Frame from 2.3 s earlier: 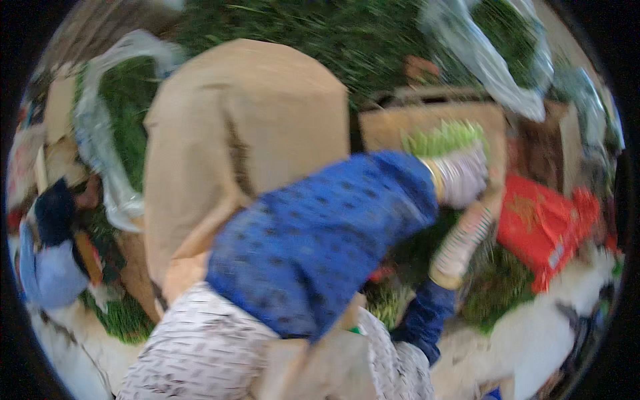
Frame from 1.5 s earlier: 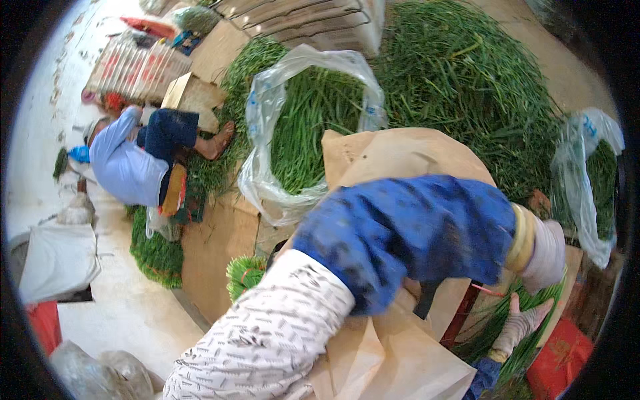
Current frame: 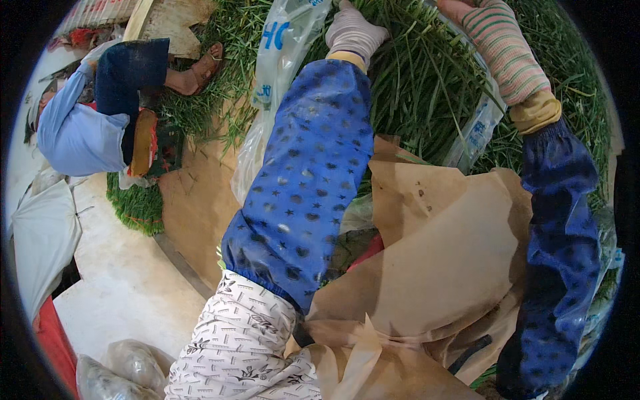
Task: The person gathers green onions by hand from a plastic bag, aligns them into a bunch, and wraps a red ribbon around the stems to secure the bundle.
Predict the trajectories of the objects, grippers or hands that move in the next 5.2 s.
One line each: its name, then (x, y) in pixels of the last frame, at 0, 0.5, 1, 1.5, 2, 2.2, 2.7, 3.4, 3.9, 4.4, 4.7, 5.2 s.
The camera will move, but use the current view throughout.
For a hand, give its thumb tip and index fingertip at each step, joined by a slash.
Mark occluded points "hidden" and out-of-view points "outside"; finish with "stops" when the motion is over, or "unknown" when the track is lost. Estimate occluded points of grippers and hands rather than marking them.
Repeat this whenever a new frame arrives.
bunch of green onions: (398, 50) (390, 82) (422, 93) (431, 120) (382, 191) (377, 253) hidden (496, 366) (507, 373) (541, 294) (574, 193) (581, 159)
left hand: (375, 26)/(343, 3) (389, 92)/(350, 56) (421, 117)/(391, 72) (414, 81)/(400, 61) (415, 96)/(416, 63) (411, 106)/(417, 66) unknown
right hand: outside (411, 76)/(437, 50) (409, 85)/(433, 40) (427, 74)/(427, 57) (391, 152)/(391, 141) (410, 190)/(411, 166) unknown

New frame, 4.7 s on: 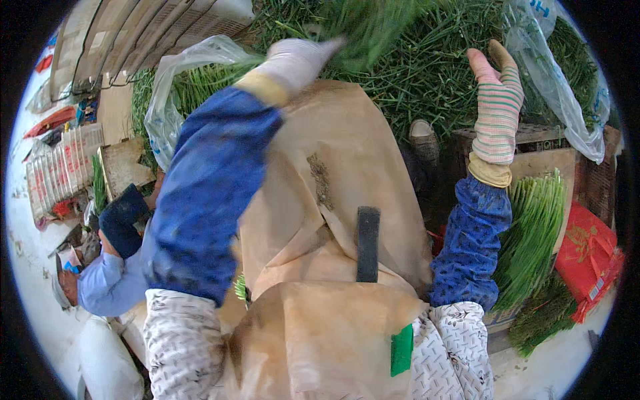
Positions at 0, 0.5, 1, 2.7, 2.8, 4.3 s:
bunch of green onions: (375, 25) (331, 8) (313, 75) (257, 185) (255, 187) (261, 188)
left hand: (294, 58)/(322, 38) (332, 28)/(329, 29) (306, 143)/(305, 173) (252, 255)/(267, 243) (253, 257)/(268, 243) (244, 255)/(261, 255)
right hand: (468, 46)/(488, 38) (457, 74)/(461, 48) (433, 81)/(358, 73) (405, 105)/(416, 74) (369, 132)/(385, 91) (317, 177)/(328, 160)

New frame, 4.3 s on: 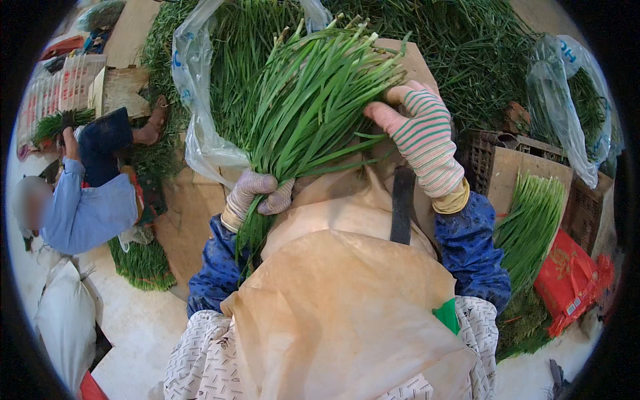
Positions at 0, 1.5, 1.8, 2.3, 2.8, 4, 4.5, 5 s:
bunch of green onions: (310, 110) (329, 132) (327, 136) (342, 133) (344, 129) (347, 152) (358, 141) (361, 143)
left hand: (269, 180)/(283, 189) (293, 204)/(301, 184) (300, 202)/(306, 183) (301, 201)/(304, 189) (296, 196)/(304, 183) (322, 208)/(338, 178) (318, 207)/(329, 188) (320, 209)/(329, 188)
right hand: (375, 112)/(388, 100) (390, 33)/(395, 31) (353, 56)/(364, 35) (440, 52)/(418, 29) (475, 61)/(483, 49) (271, 54)/(266, 31) (441, 11)/outside (505, 42)/(506, 37)

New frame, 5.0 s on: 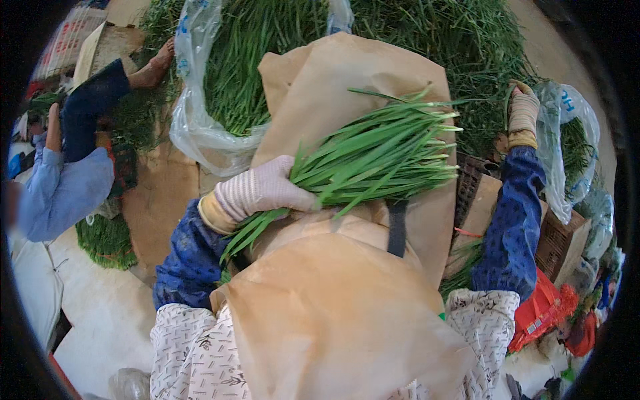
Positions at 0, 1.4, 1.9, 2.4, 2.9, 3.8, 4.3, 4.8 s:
bunch of green onions: (368, 152) (364, 151) (360, 146) (353, 148) (352, 149) (347, 152) (341, 149) (356, 146)
left hand: (318, 212)/(326, 191) (310, 205)/(321, 183) (312, 206)/(322, 183) (314, 209)/(323, 186) (312, 209)/(325, 184) (312, 208)/(324, 188) (314, 201)/(319, 193) (304, 211)/(322, 184)
right hand: (511, 83)/(512, 78) (459, 64)/(465, 57) (437, 119)/(442, 93) (424, 116)/(432, 74) (404, 136)/(409, 119) (385, 105)/(380, 63) (380, 99)/(373, 56) (410, 73)/(405, 20)

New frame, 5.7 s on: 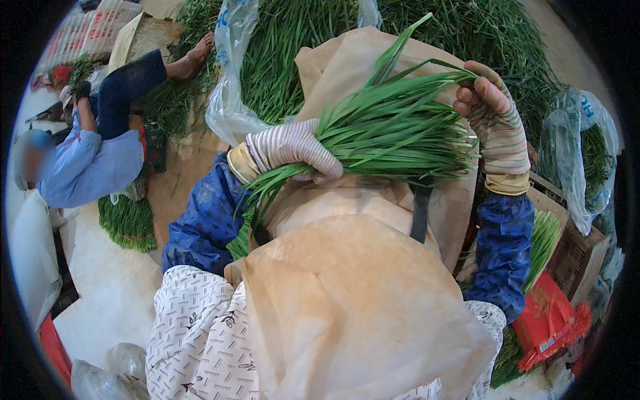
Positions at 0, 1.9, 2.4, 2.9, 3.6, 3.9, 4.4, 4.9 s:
bunch of green onions: (390, 128) (437, 7) (400, 96) (384, 98) (382, 100) (380, 101) (389, 105) (383, 104)
left hand: (332, 178)/(339, 169) (373, 30)/(374, 14) (320, 112)/(369, 90) (331, 134)/(358, 102) (328, 135)/(358, 104) (326, 136)/(357, 107) (333, 135)/(359, 106) (336, 136)/(357, 104)
right hand: (487, 85)/(467, 67) (484, 104)/(490, 99) (494, 119)/(500, 107) (429, 101)/(449, 97) (418, 86)/(426, 78) (453, 76)/(455, 72) (408, 47)/(404, 44) (420, 81)/(425, 65)

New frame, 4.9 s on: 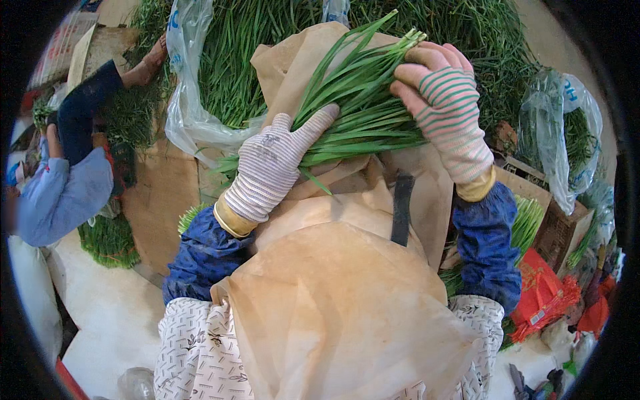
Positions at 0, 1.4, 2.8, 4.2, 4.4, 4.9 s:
left hand: (308, 144)/(329, 108) (293, 139)/(316, 104) (287, 138)/(287, 109) (295, 147)/(289, 113) (292, 139)/(288, 117) (295, 139)/(291, 114)
right hand: (401, 80)/(407, 62) (444, 62)/(441, 60) (408, 155)/(406, 141) (496, 68)/(495, 63) (413, 57)/(412, 37) (375, 68)/(385, 51)

